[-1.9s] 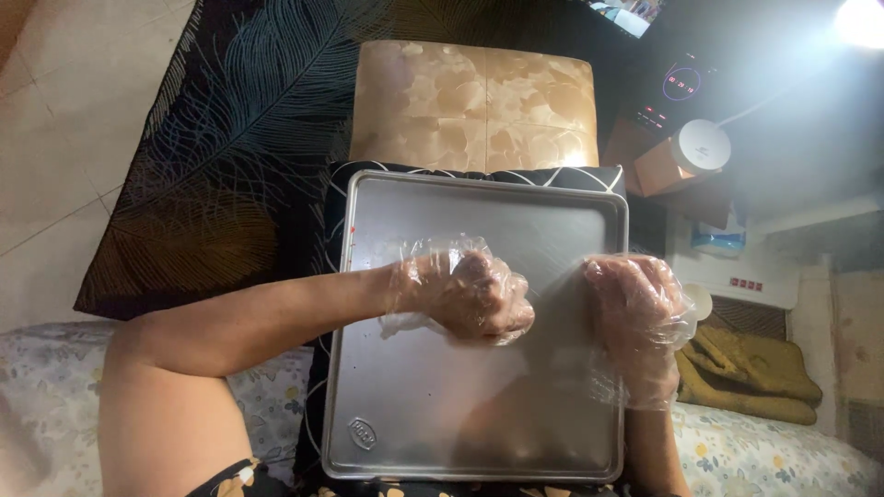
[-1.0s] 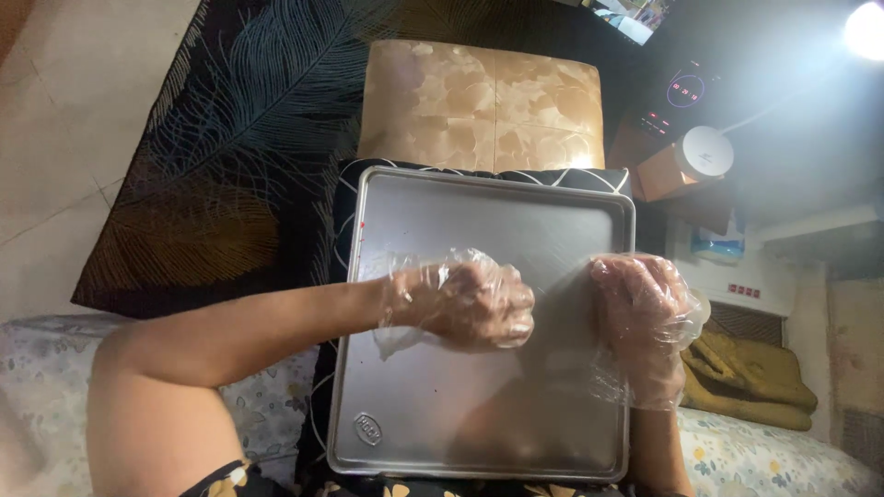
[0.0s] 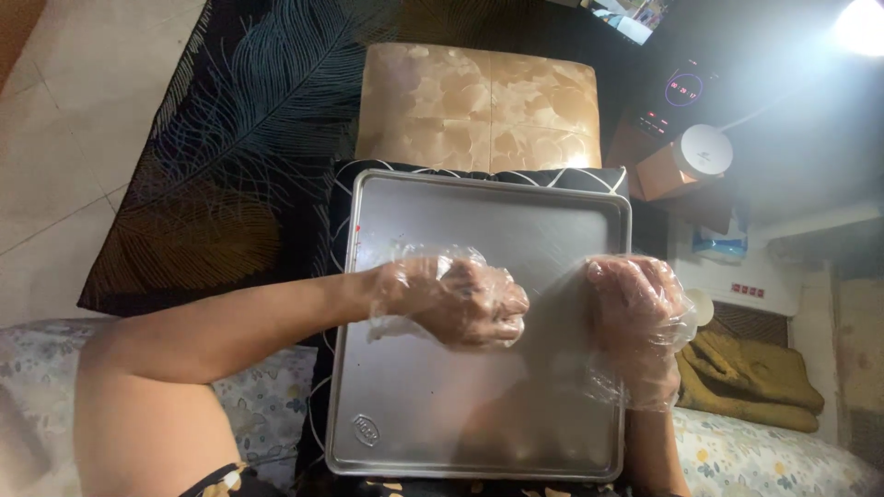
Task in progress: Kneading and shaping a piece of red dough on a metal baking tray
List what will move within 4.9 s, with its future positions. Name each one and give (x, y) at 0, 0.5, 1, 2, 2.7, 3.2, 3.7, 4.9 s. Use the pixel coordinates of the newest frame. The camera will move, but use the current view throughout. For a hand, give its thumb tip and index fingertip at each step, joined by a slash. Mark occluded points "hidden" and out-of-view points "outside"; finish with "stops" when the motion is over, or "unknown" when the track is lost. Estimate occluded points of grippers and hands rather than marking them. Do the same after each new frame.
red dough: hidden hidden hidden (485, 332) (503, 332) (465, 307) (470, 340) (501, 325)
left hand: (511, 334)/(498, 324) (504, 341)/(506, 334) (503, 331)/(499, 323) (458, 359)/(480, 319) (480, 347)/(476, 328) (406, 285)/(440, 258) (415, 269)/(449, 260) (444, 271)/(455, 258)
right hand: (643, 347)/(664, 335) (584, 269)/(594, 278) (586, 270)/(594, 276) (590, 269)/(598, 274) (591, 291)/(591, 275) (463, 368)/(442, 313) (446, 317)/(461, 332) (475, 352)/(463, 308)

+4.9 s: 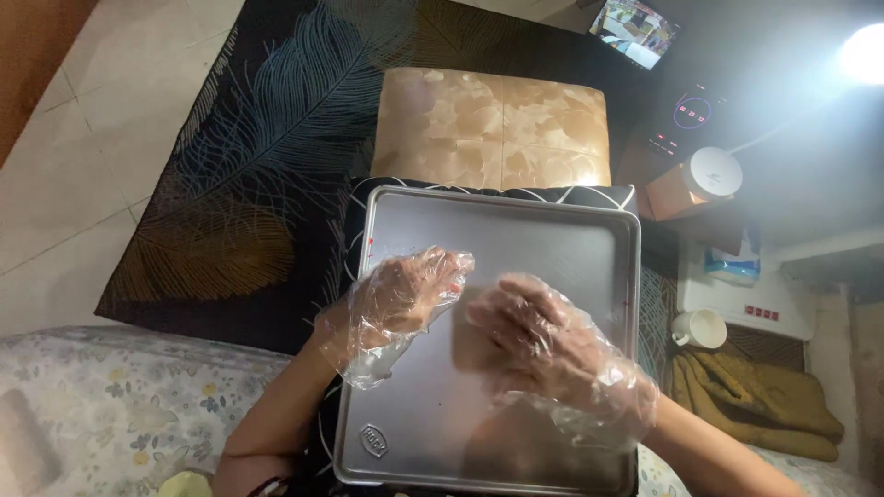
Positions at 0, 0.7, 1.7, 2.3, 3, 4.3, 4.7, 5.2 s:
red dough: (508, 338) (491, 322) (482, 322) hidden hidden (491, 322) (497, 326) (507, 317)
left hand: (453, 286)/(464, 273) (450, 282)/(456, 282) (448, 266)/(457, 269) (451, 284)/(459, 277) (473, 272)/(467, 292) (470, 265)/(470, 284) (461, 271)/(464, 289) (462, 267)/(463, 289)
right hand: (483, 365)/(472, 321) (474, 355)/(466, 307) (481, 341)/(469, 293) (443, 347)/(449, 326) (481, 403)/(467, 335) (506, 314)/(489, 297) (484, 349)/(479, 286) (459, 368)/(475, 331)

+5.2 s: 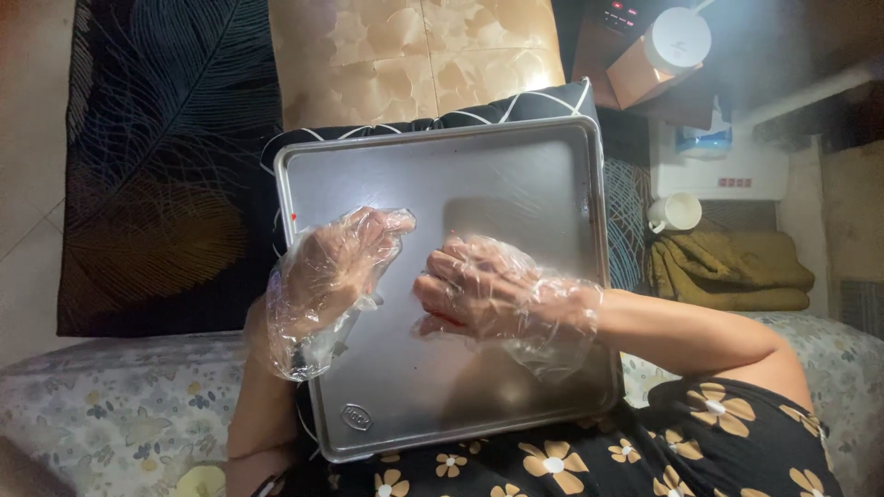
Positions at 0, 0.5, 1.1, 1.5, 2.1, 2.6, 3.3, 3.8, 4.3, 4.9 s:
red dough: (452, 283) (461, 270) (445, 307) (480, 237) (495, 253) (466, 295) hidden hidden hidden hidden
left hand: (391, 234)/(400, 258) (399, 238)/(405, 241) (367, 258)/(376, 260) (406, 258)/(400, 247) (518, 259)/(507, 233) (493, 298)/(451, 275) (493, 301)/(454, 297) (467, 303)/(466, 277) (498, 295)/(490, 247) (467, 300)/(470, 275)
right hand: (415, 343)/(427, 296) (431, 316)/(408, 268) (426, 356)/(428, 334) (487, 239)/(480, 213) (537, 206)/(519, 179) (530, 202)/(516, 176) (523, 198)/(510, 175) stops

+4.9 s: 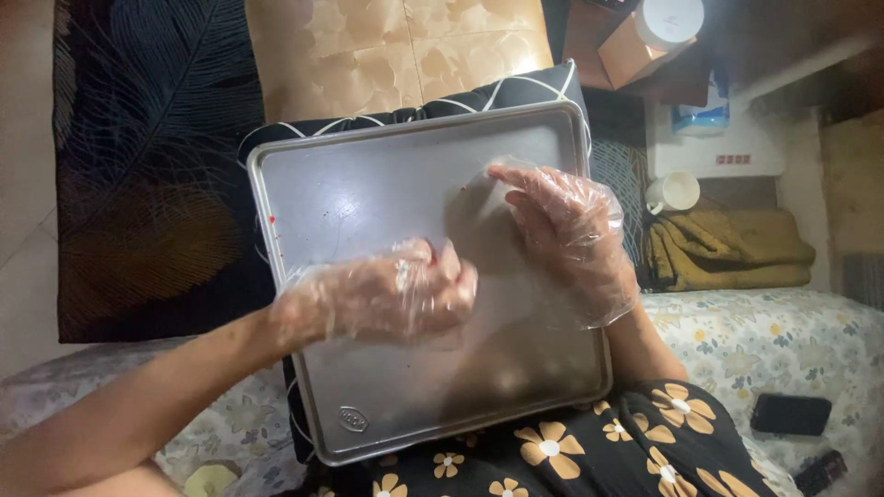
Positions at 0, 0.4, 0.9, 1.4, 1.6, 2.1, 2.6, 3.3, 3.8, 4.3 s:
red dough: hidden hidden (450, 268) (457, 283) (461, 290) hidden hidden hidden (447, 290) hidden
left hand: (456, 299)/(459, 273) (473, 287)/(474, 276) (454, 304)/(453, 285) (470, 282)/(449, 283) (479, 301)/(438, 284) (450, 334)/(463, 289) (477, 312)/(443, 284) (461, 291)/(459, 290) (391, 246)/(427, 246) (456, 322)/(461, 284)
right hand: (507, 192)/(491, 168) (503, 193)/(487, 168) (500, 200)/(486, 171) (496, 203)/(478, 178) (499, 205)/(483, 180) (492, 209)/(475, 185) (502, 208)/(481, 185) (495, 208)/(472, 184) (497, 207)/(480, 183) (497, 206)/(479, 180)

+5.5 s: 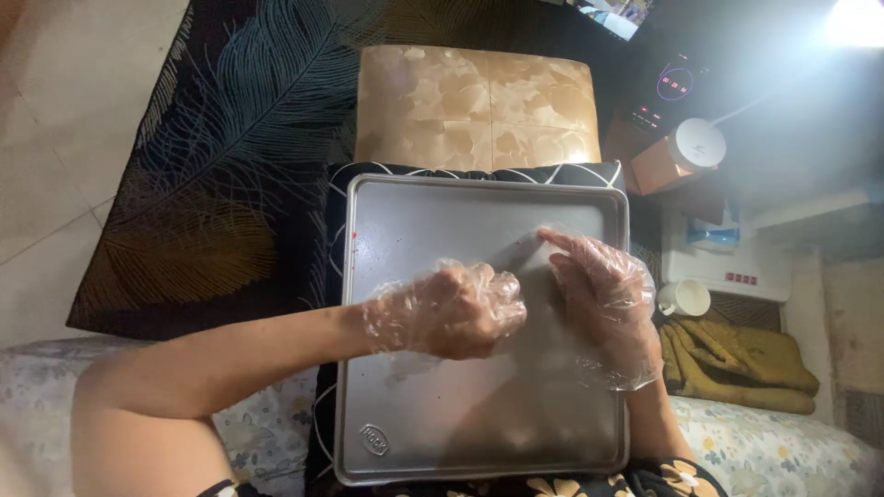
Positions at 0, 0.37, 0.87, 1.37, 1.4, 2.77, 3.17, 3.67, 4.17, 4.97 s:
left hand: (501, 321)/(495, 317) (482, 346)/(465, 348) (478, 358)/(450, 354) (503, 336)/(493, 323) (503, 334)/(493, 319) (541, 336)/(505, 321) (501, 356)/(510, 325) (529, 336)/(516, 307) (508, 312)/(476, 308) (464, 303)/(457, 312)

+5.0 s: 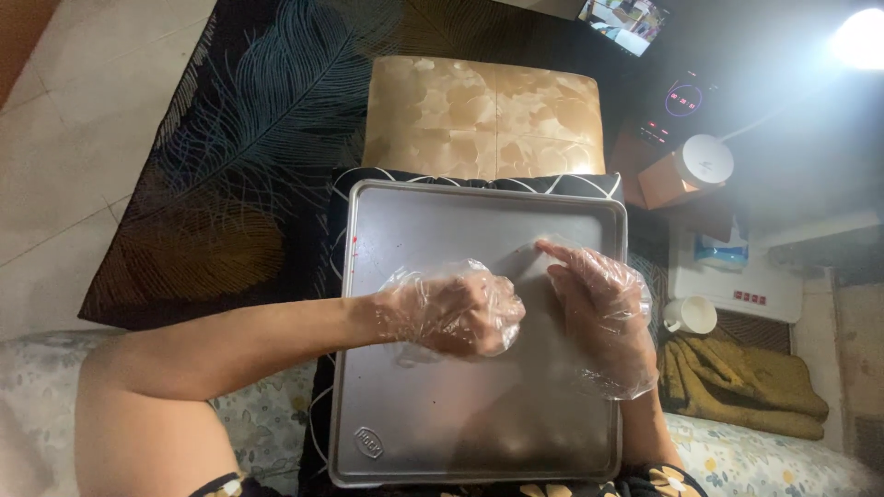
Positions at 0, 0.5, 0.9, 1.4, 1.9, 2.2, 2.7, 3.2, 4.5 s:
left hand: (473, 309)/(465, 318) (449, 306)/(499, 306) (508, 340)/(509, 320) (514, 352)/(497, 345) (396, 376)/(405, 379) (413, 319)/(418, 311) (484, 380)/(478, 375) (495, 327)/(490, 345) (508, 356)/(491, 340)

